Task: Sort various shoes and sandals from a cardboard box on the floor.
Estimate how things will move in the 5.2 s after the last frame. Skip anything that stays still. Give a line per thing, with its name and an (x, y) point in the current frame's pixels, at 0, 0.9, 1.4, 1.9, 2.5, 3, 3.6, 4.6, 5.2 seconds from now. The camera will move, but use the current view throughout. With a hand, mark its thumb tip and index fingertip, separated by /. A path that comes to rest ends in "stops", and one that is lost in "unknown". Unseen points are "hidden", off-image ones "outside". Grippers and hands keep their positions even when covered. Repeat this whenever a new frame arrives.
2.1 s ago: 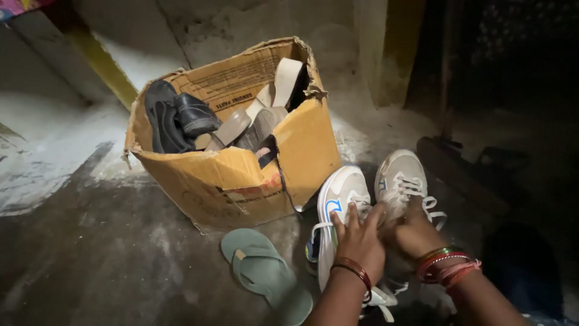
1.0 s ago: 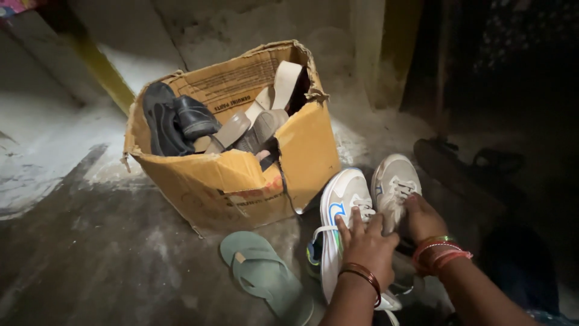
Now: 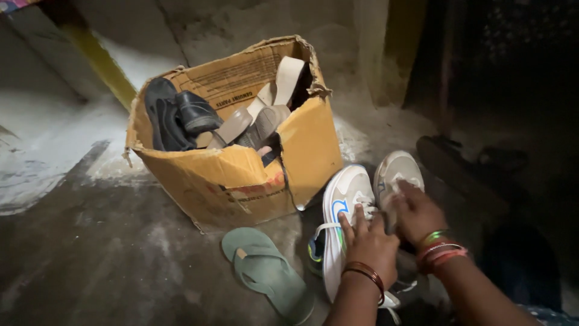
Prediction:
left hand: (385, 258)/(391, 250) (384, 256)/(392, 249) (388, 251)/(390, 248) (388, 255)/(392, 250) (387, 252)/(385, 226) (397, 252)/(395, 217) (393, 247)/(392, 217) (383, 254)/(382, 234) (394, 250)/(393, 216)
right hand: (396, 196)/(399, 184) (397, 196)/(396, 186) (388, 217)/(391, 206) (391, 205)/(409, 182) (373, 213)/(381, 187) (355, 225)/(353, 198) (359, 227)/(350, 206) (376, 215)/(394, 185) (359, 216)/(360, 190)

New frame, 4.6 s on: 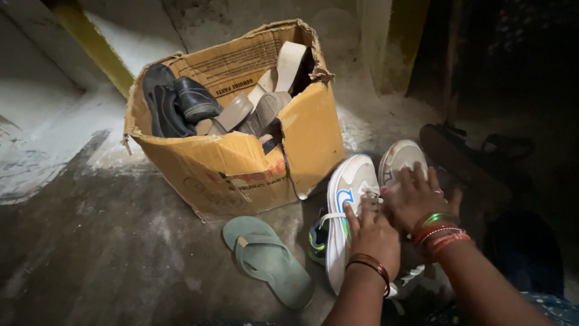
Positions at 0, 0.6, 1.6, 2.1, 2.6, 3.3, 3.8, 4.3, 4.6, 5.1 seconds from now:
left hand: (386, 239)/(385, 220) (397, 235)/(397, 201) (399, 233)/(398, 198) (392, 238)/(391, 211) (407, 229)/(398, 191) (398, 232)/(396, 202) (393, 237)/(392, 215) (392, 236)/(391, 211) (385, 240)/(381, 230) (381, 237)/(393, 215)
right hand: (380, 200)/(399, 170) (363, 201)/(363, 175) (361, 202)/(365, 176) (367, 201)/(374, 174) (360, 206)/(361, 181) (378, 192)/(380, 181) (379, 191)/(383, 188) (377, 191)/(379, 185) (405, 191)/(409, 175) (388, 230)/(387, 230)

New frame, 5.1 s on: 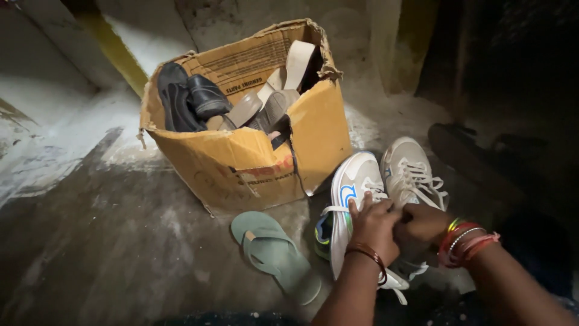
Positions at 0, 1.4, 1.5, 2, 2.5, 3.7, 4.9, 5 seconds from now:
left hand: (388, 238)/(401, 216) (376, 207)/(334, 191) (377, 199)/(333, 188) (386, 199)/(349, 168) (377, 200)/(331, 183) (374, 194)/(322, 189) (401, 192)/(357, 166) (407, 202)/(376, 181)
right hand: (396, 231)/(394, 231) (401, 249)/(396, 238) (399, 254)/(396, 241) (389, 239)/(396, 239) (390, 233)/(401, 233) (398, 247)/(395, 235) (388, 239)/(388, 233) (389, 242)/(388, 233)

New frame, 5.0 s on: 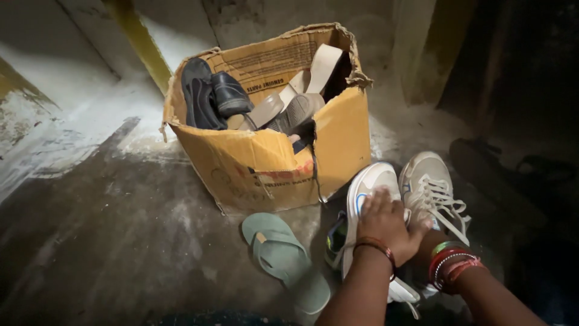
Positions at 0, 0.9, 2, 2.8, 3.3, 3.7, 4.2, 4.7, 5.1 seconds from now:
left hand: (428, 223)/(394, 198) (415, 220)/(384, 215) (408, 214)/(385, 184) (410, 237)/(392, 206) (403, 229)/(350, 207) (399, 229)/(346, 208) (401, 232)/(345, 212) (404, 234)/(378, 200) (392, 218)/(355, 191)
right hand: (403, 263)/(402, 253) (416, 272)/(413, 260) (416, 273)/(408, 265) (420, 264)/(418, 255) (414, 262)/(414, 252) (414, 260)/(415, 251) (401, 249)/(406, 246) (412, 265)/(409, 256) (412, 262)/(409, 250)

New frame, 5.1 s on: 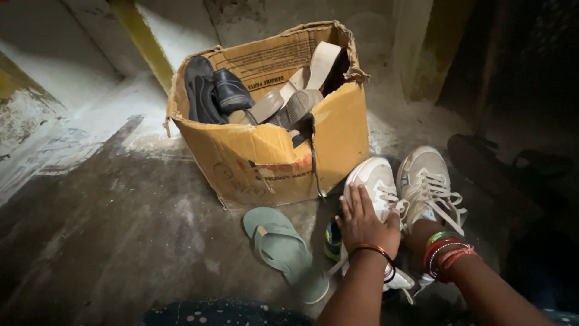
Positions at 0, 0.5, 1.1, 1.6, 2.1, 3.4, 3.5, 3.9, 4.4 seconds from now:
left hand: (395, 212)/(358, 185) (403, 216)/(367, 186) (405, 213)/(370, 176) (404, 214)/(353, 190) (404, 215)/(350, 196) (404, 217)/(352, 196) (402, 216)/(350, 195) (402, 218)/(365, 188) (397, 216)/(352, 189)

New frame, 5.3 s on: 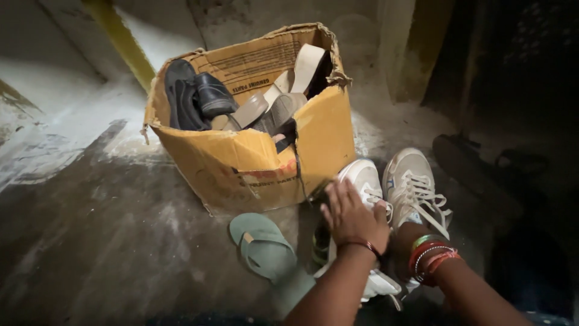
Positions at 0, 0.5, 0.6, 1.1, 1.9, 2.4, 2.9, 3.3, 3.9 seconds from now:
left hand: (382, 204)/(343, 177) (379, 203)/(338, 181) (382, 207)/(334, 189) (380, 204)/(353, 171) (383, 207)/(345, 183) (381, 209)/(345, 178) (382, 209)/(345, 181) (382, 207)/(357, 172) (382, 209)/(359, 194)
right hand: (400, 268)/(398, 257) (394, 250)/(403, 248) (402, 265)/(403, 255) (390, 250)/(402, 250) (398, 248)/(399, 238) (396, 240)/(400, 238) (391, 244)/(400, 239) (397, 251)/(399, 243) (398, 250)/(399, 243)

